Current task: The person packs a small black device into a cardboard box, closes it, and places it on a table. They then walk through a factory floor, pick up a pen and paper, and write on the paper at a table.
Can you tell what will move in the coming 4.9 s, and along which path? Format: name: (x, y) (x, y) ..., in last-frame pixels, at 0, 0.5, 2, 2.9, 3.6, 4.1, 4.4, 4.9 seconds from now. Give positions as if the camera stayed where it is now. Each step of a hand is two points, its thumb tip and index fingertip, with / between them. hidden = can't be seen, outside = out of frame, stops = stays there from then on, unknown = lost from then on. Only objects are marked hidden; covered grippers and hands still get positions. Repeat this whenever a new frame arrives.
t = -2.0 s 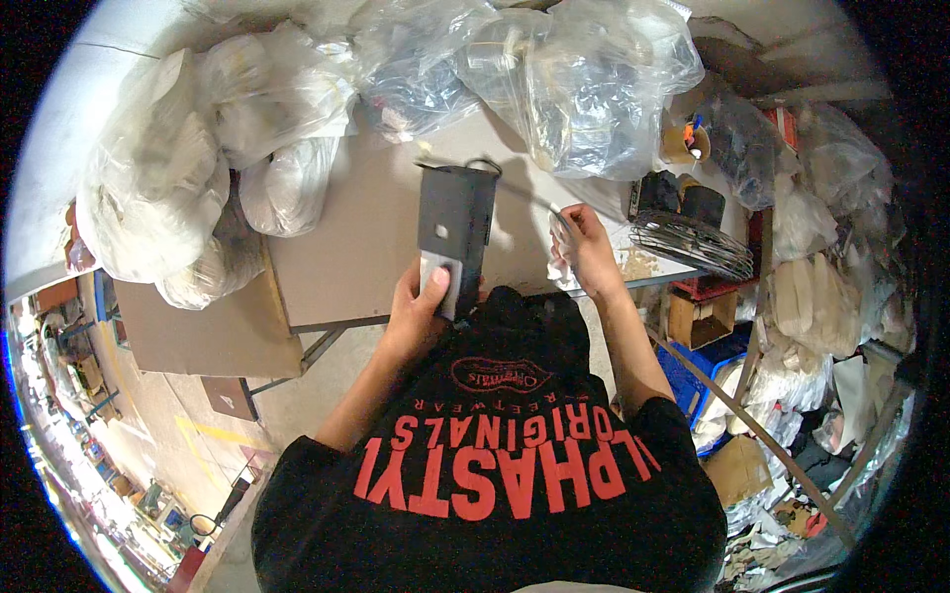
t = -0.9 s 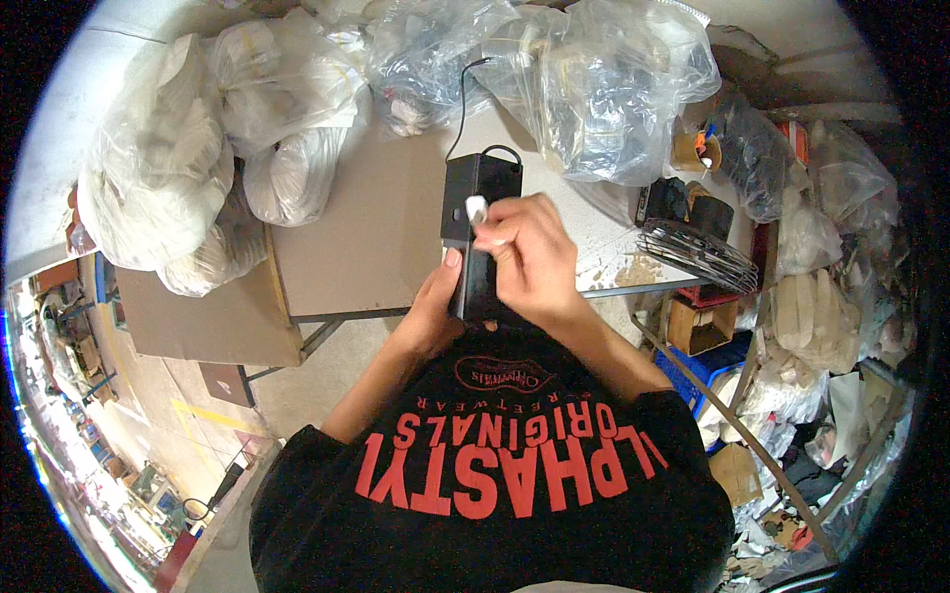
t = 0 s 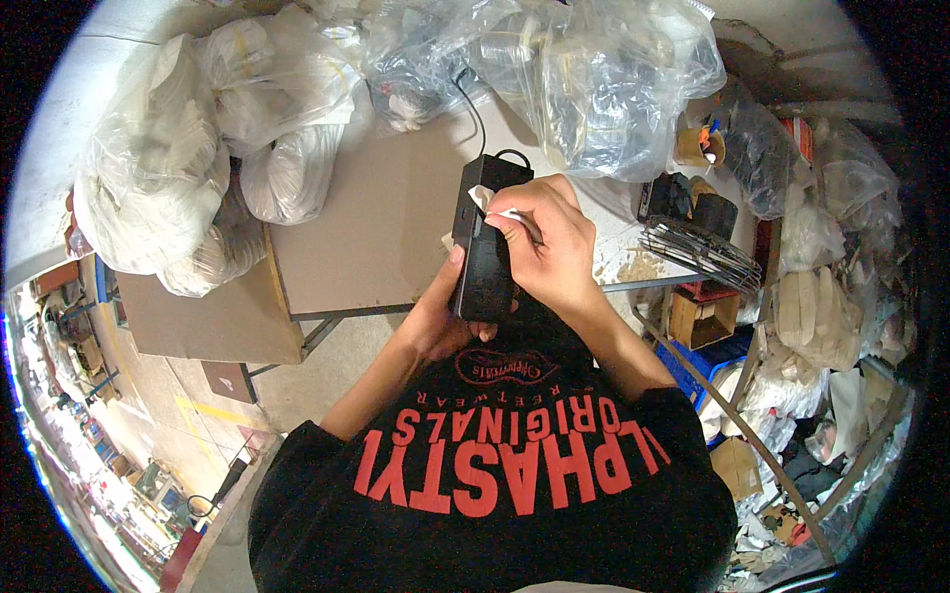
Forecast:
small black device with cable: (485, 240) (485, 231) (539, 240) (512, 265) (536, 273) (508, 267) (564, 273) (564, 273)
white wiping tissue: (488, 202) (476, 244) hidden hidden hidden hidden hidden hidden
wooden drawer: hidden hidden hidden hidden (595, 281) (637, 297) (615, 292) (626, 295)
black fabric item: hidden hidden hidden hidden (675, 290) (675, 290) (675, 290) (643, 291)
left hand: (445, 245)/(503, 263) (440, 239)/(492, 258) (517, 266)/(481, 244) (470, 248)/(451, 230) (493, 258)/(474, 238) (476, 251)/(447, 222) (506, 295)/(498, 274) (592, 312)/(595, 289)
right hand: (498, 215)/(500, 209) (501, 242)/(503, 244) (632, 278)/(626, 278) (605, 241)/(604, 238) (603, 273)/(603, 271) (636, 286)/(645, 279) (630, 268)/(625, 281) (627, 258)/(620, 275)

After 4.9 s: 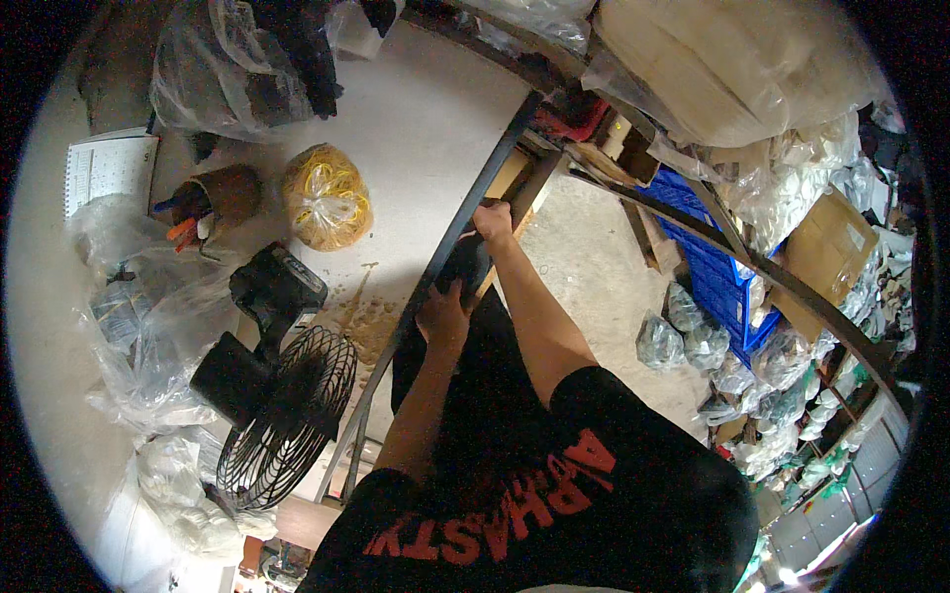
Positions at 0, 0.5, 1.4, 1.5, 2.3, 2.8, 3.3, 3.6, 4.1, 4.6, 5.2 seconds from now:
labeled cardboard box: (509, 173) (509, 173) (509, 173) (509, 173) (486, 212) (491, 213) (490, 214) (491, 216) (495, 221) (535, 228) (581, 264)
wooden drawer: (509, 222) (503, 226) (496, 234) (496, 234) (504, 257) stops
black fabric item: (463, 270) (453, 285) (441, 308) (439, 309) (430, 312) (437, 310) (434, 314) (435, 310) (441, 306) (457, 278) (478, 242)
left hand: (472, 304)/(455, 278) (451, 319)/(447, 292) (437, 346)/(422, 322) (436, 347)/(422, 323) (437, 350)/(431, 331) (444, 353)/(436, 331) (442, 351)/(438, 329) (445, 341)/(442, 318) (444, 321)/(437, 303) (467, 283)/(460, 270) (465, 283)/(458, 245)
right hand: (459, 200)/(488, 204) (456, 202)/(468, 205) (464, 213)/(456, 209) (465, 212)/(456, 209) (480, 211)/(477, 201) (492, 214)/(490, 205) (486, 223)/(488, 215) (490, 224)/(488, 218) (493, 232)/(501, 226) (565, 257)/(582, 256) (620, 297)/(618, 287)

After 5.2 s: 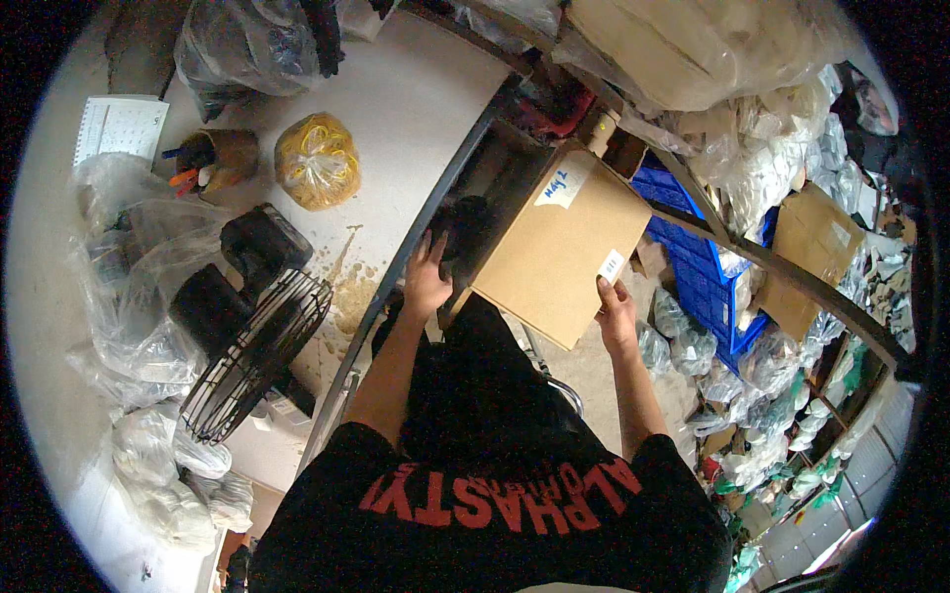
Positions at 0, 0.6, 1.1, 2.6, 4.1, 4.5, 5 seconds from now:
labeled cardboard box: (561, 245) (534, 275) (569, 237) (215, 392) (267, 389) (244, 432) (220, 446)
small white roll: hidden (258, 423) (258, 423) hidden (315, 425) (291, 466) (244, 485)
left hand: (449, 268)/(442, 230) (492, 334)/(476, 284) (482, 366)/(469, 279) (251, 417)/(267, 392) (295, 449)/(309, 444) (272, 500)/(273, 483) (231, 509)/(221, 510)
right hand: (601, 280)/(599, 273) (599, 283)/(575, 281) (557, 254)/(540, 255) (227, 472)/(225, 432) (268, 425)/(280, 403) (231, 463)/(217, 450) (240, 386)/(257, 357)

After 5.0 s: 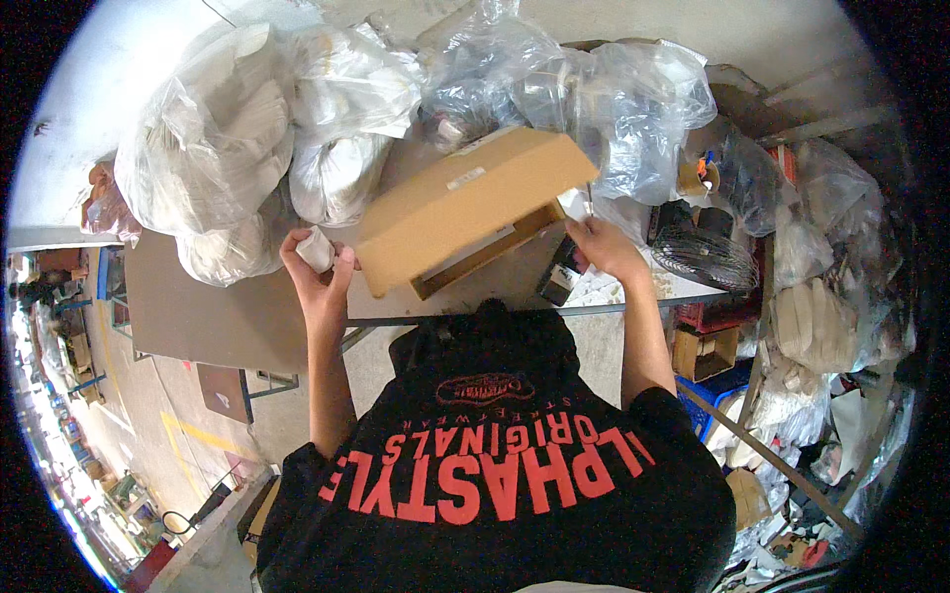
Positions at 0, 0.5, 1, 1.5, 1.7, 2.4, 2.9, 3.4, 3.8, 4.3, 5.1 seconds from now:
small black device with cable: (563, 273) (566, 265) (591, 270) (534, 247) (520, 255) (404, 229) (406, 237) stops
labeled cardboard box: (472, 215) (476, 226) (477, 213) (439, 194) (443, 196) (444, 187) stops
small white roll: (316, 251) (364, 293) (351, 287) (301, 211) (307, 207) (323, 214) (315, 211) (321, 213) (320, 212) (324, 213) (323, 222)
left hand: (347, 248)/(312, 228) (380, 277)/(378, 281) (339, 273)/(351, 270) (300, 198)/(300, 182) (319, 192)/(305, 165) (338, 194)/(327, 172) (327, 194)/(305, 172) (330, 195)/(311, 173) (330, 195)/(310, 173) (338, 197)/(314, 174) (339, 204)/(310, 181)
right hand: (567, 230)/(585, 237) (556, 250)/(603, 239) (585, 264)/(602, 225) (554, 285)/(515, 182) (538, 295)/(485, 188) (391, 237)/(412, 224) (447, 201)/(457, 195) (408, 224)/(413, 216) (385, 225)/(392, 211) (439, 184)/(427, 170) (423, 222)/(433, 201)

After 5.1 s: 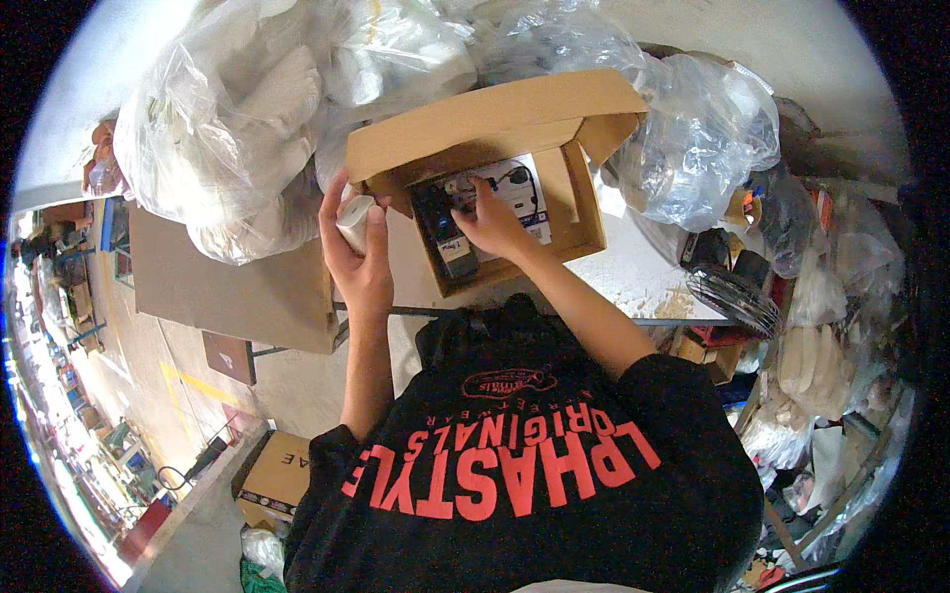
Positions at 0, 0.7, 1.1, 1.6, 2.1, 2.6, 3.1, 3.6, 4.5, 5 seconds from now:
labeled cardboard box: (499, 190) (496, 195) (496, 193) (498, 193) (493, 196) (490, 196) (489, 200) (491, 199) (510, 220) (507, 231)
small white roll: (356, 222) (353, 219) (352, 219) (356, 216) (355, 221) (354, 215) (355, 224) (354, 225) (376, 253) (408, 284)
left hand: (376, 206)/(342, 173) (373, 203)/(340, 173) (371, 204)/(340, 175) (373, 204)/(342, 173) (375, 206)/(347, 175) (374, 201)/(345, 169) (377, 209)/(345, 177) (376, 211)/(345, 180) (395, 252)/(399, 231) (433, 274)/(423, 276)
right hand: (456, 210)/(469, 188) (521, 222)/(546, 211) (487, 216)/(486, 228) (436, 201)/(437, 201) (471, 204)/(475, 186) (440, 193)/(440, 185) (475, 181)/(485, 171) (463, 196)/(462, 173) (614, 214)/(604, 194) (598, 240)/(597, 223)

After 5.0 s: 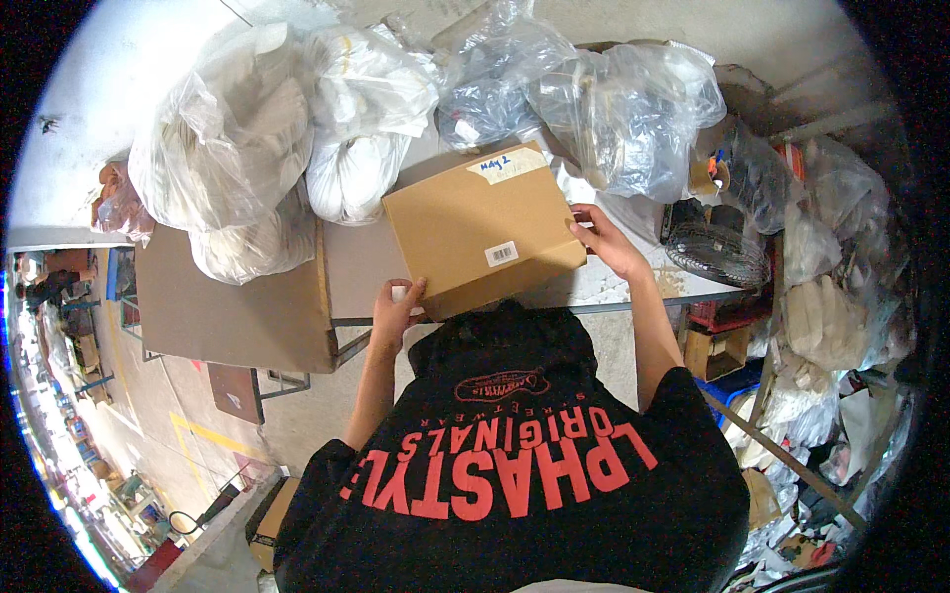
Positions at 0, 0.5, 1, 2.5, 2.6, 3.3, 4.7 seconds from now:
small white roll: (398, 294) (404, 302) (406, 305) stops
left hand: (420, 281)/(412, 286) (421, 288)/(417, 293) (423, 289)/(417, 297) (423, 306)/(415, 305) stops
right hand: (570, 225)/(568, 213) (580, 244)/(578, 238) (570, 256)/(576, 254) (570, 267)/(573, 258) (570, 268)/(573, 259) (570, 262)/(572, 248) (571, 254)/(572, 241)

